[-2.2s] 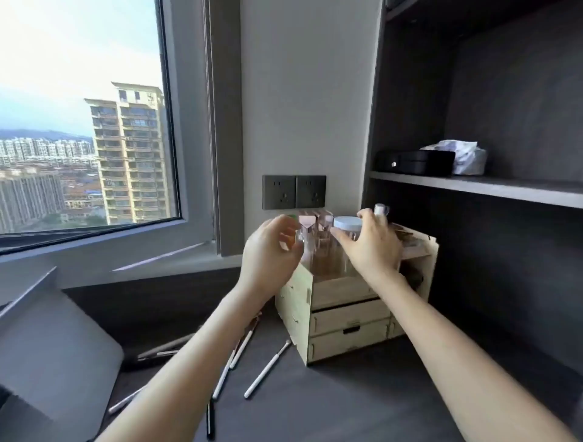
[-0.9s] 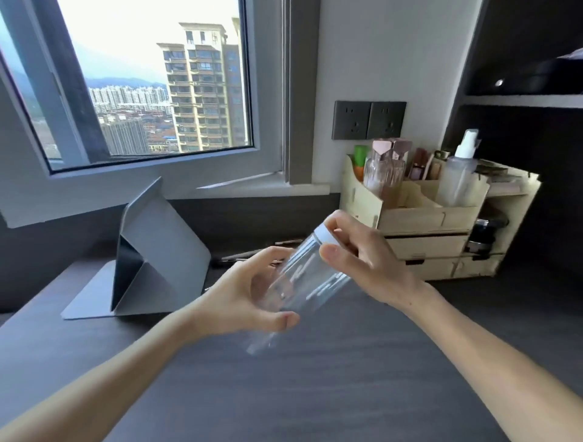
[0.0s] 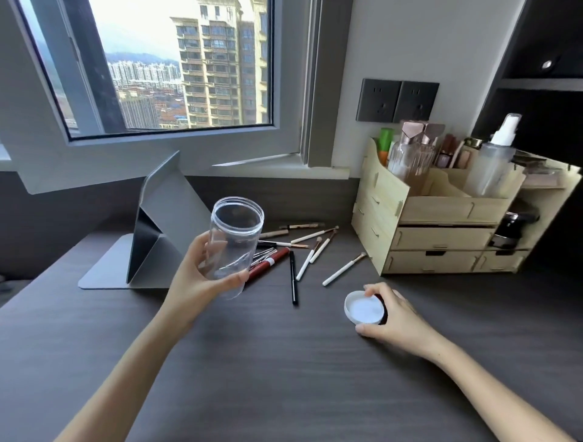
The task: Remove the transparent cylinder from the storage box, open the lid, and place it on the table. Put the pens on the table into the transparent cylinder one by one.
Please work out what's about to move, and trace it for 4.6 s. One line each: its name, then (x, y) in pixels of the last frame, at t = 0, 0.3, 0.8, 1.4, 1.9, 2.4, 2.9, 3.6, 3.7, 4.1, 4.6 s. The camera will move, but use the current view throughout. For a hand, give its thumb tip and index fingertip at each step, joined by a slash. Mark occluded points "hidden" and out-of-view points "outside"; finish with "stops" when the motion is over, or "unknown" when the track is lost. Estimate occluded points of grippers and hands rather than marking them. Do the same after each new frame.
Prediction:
transparent cylinder jar: (231, 246) (233, 238) (242, 255) (250, 264) (244, 256) (246, 254) (248, 255) (249, 257) (248, 257) stops
white round lid: (364, 308) (351, 302) stops
white makeup brush: (344, 269) (344, 269) (315, 229) (245, 272) (235, 275) (238, 273) (240, 275) hidden hidden hidden hidden
white makeup brush: (308, 260) (308, 260) (308, 260) (308, 260) (308, 260) (307, 264) (318, 198) (241, 262) (240, 263) hidden hidden
white makeup brush: (322, 248) (322, 248) (322, 248) (322, 248) (322, 248) (322, 248) (322, 248) (322, 248) (318, 255) (318, 195) (236, 258)
left hand: (251, 277)/(230, 234) (245, 267)/(218, 227) (243, 281)/(222, 236) (240, 289)/(229, 241) (239, 281)/(220, 237) (244, 280)/(223, 235) (245, 281)/(225, 236) (244, 280)/(225, 237) (243, 281)/(224, 238) (243, 278)/(221, 235) (243, 274)/(220, 233)
right hand: (355, 325)/(362, 298) (362, 262)/(347, 252) (339, 234)/(334, 234) (273, 257)/(284, 264) (308, 244)/(320, 241) (314, 245)/(322, 244) (358, 196)/(353, 203) (320, 240)/(329, 249) (327, 247)/(329, 251) (332, 202)/(334, 204) (298, 216)/(285, 221)

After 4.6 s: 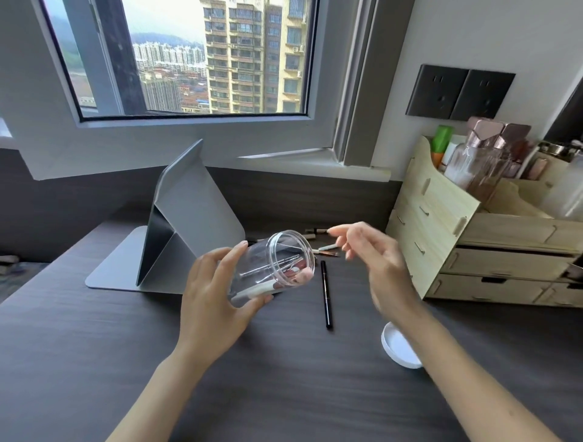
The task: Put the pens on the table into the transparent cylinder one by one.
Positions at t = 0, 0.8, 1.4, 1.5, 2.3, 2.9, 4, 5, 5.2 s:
transparent cylinder jar: (272, 267) (269, 264) (269, 266) (266, 262) (270, 264) (265, 263) (271, 264) (230, 242) (233, 243)
white makeup brush: (328, 247) (340, 223) (269, 284) hidden hidden hidden hidden hidden hidden
white makeup brush: (324, 253) (324, 253) (324, 253) (324, 253) (347, 247) (264, 278) hidden hidden hidden
beige cosmetic pen: (307, 237) (307, 237) (307, 237) (307, 237) (307, 237) (307, 237) (363, 219) (244, 248) hidden
red cosmetic tube with white band: (291, 272) (291, 272) (291, 272) (291, 272) (291, 272) (291, 272) (291, 272) (291, 272) (272, 283)
left hand: (268, 292)/(244, 241) (262, 291)/(241, 239) (264, 293)/(241, 241) (262, 289)/(238, 239) (264, 291)/(241, 240) (260, 290)/(237, 239) (267, 290)/(241, 240) (254, 273)/(212, 230) (255, 273)/(214, 232)
right hand: (342, 230)/(324, 234) (366, 228)/(360, 224) (340, 233)/(329, 222) (338, 235)/(330, 229) (396, 242)/(390, 247) (348, 231)/(329, 225) (356, 241)/(355, 239) (301, 263)/(296, 260) (320, 282)/(310, 275)

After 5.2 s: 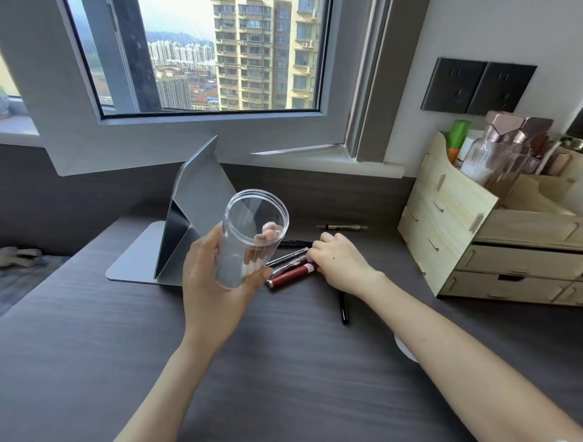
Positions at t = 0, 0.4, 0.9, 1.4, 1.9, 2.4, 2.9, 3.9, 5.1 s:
transparent cylinder jar: (249, 238) (258, 243) (288, 264) (270, 252) (278, 259) (279, 261) (248, 243) (276, 271) (248, 246)
red cosmetic tube with white band: (291, 275) (309, 264) hidden (274, 278) (287, 283) (291, 282) (277, 251) hidden (248, 262)
slim black pen: (343, 308) (343, 308) (343, 308) (343, 308) (369, 248) (324, 256) (278, 228) hidden (255, 241)
silver cosmetic pen: (287, 266) (287, 266) (287, 266) (287, 266) (286, 266) (285, 265) (284, 265) (272, 280) hidden
silver cosmetic pen: (287, 257) (287, 257) (287, 257) (287, 257) (287, 257) (287, 257) (287, 257) hidden (305, 265)
left hand: (270, 267)/(230, 226) (274, 272)/(236, 227) (280, 288)/(260, 238) (274, 280)/(244, 230) (274, 289)/(252, 237) (278, 291)/(255, 239) (271, 272)/(236, 230) (282, 285)/(260, 249) (273, 279)/(232, 236)
right hand: (331, 277)/(322, 270) (337, 254)/(335, 254) (339, 258)/(343, 246) (351, 227)/(345, 245) (366, 237)/(366, 246) (318, 248)/(313, 236) (302, 257)/(303, 250) (277, 280)/(284, 271) (335, 259)/(333, 263)

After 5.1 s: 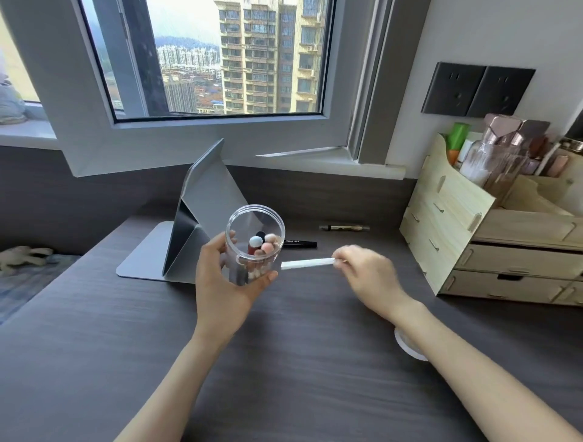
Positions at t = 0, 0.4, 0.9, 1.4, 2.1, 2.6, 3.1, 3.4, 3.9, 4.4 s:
transparent cylinder jar: (252, 244) (286, 266) (259, 248) (242, 240) (295, 278) (287, 265) (284, 262) (283, 261) (286, 269) (290, 267)
red cosmetic tube with white band: (253, 249) (292, 275) (262, 250) (240, 239) (306, 289) (293, 273) (292, 268) (292, 267) (303, 273) (295, 273)
silver cosmetic pen: (308, 263) (321, 254) (250, 248) (229, 240) hidden hidden hidden hidden hidden hidden
thick black pen with lettering: (300, 244) (300, 244) (300, 244) (291, 243) (328, 268) (302, 262) (299, 258) (298, 256) (306, 260) (313, 264)
gold pen with clear cap: (344, 228) (344, 228) (344, 228) (344, 228) (344, 228) (344, 228) (326, 229) (338, 190) hidden (309, 274)
left hand: (276, 275)/(237, 235) (288, 287)/(263, 243) (282, 279)/(246, 236) (272, 273)/(236, 233) (290, 296)/(274, 249) (294, 291)/(269, 246) (291, 288)/(264, 244) (289, 285)/(262, 244) (294, 299)/(272, 250) (291, 298)/(270, 253)
right hand: (336, 257)/(335, 262) (355, 247)/(336, 234) (329, 222)/(322, 224) (308, 241)/(311, 237) (330, 268)/(339, 263) (350, 231)/(346, 217) (344, 228)/(342, 227) (368, 189)/(382, 173) (310, 248)/(319, 227) (379, 325)/(379, 286)

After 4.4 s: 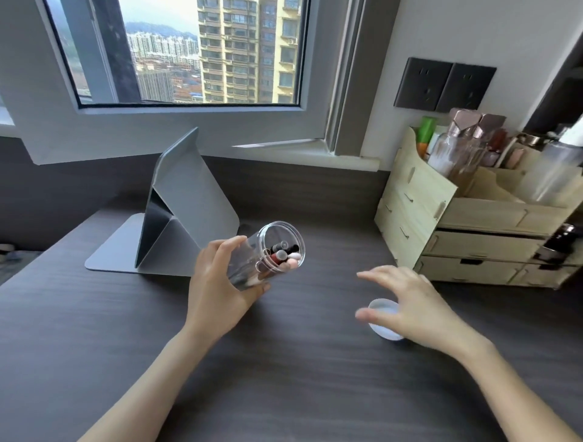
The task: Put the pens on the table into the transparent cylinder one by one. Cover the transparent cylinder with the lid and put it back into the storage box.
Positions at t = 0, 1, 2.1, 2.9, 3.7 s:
transparent cylinder jar: (266, 255) (300, 270) (314, 295) (508, 120) (534, 154)
white round lid: (387, 320) (351, 244) (369, 259) outside (577, 106)
red cosmetic tube with white band: (271, 261) (315, 272) hidden hidden hidden
left hand: (267, 286)/(246, 241) (301, 316)/(294, 257) (323, 327)/(321, 273) (497, 183)/(475, 89) (477, 183)/(501, 143)
right hand: (351, 308)/(352, 272) (339, 276)/(325, 190) (327, 247)/(325, 235) (481, 119)/(546, 74) (505, 148)/(557, 128)

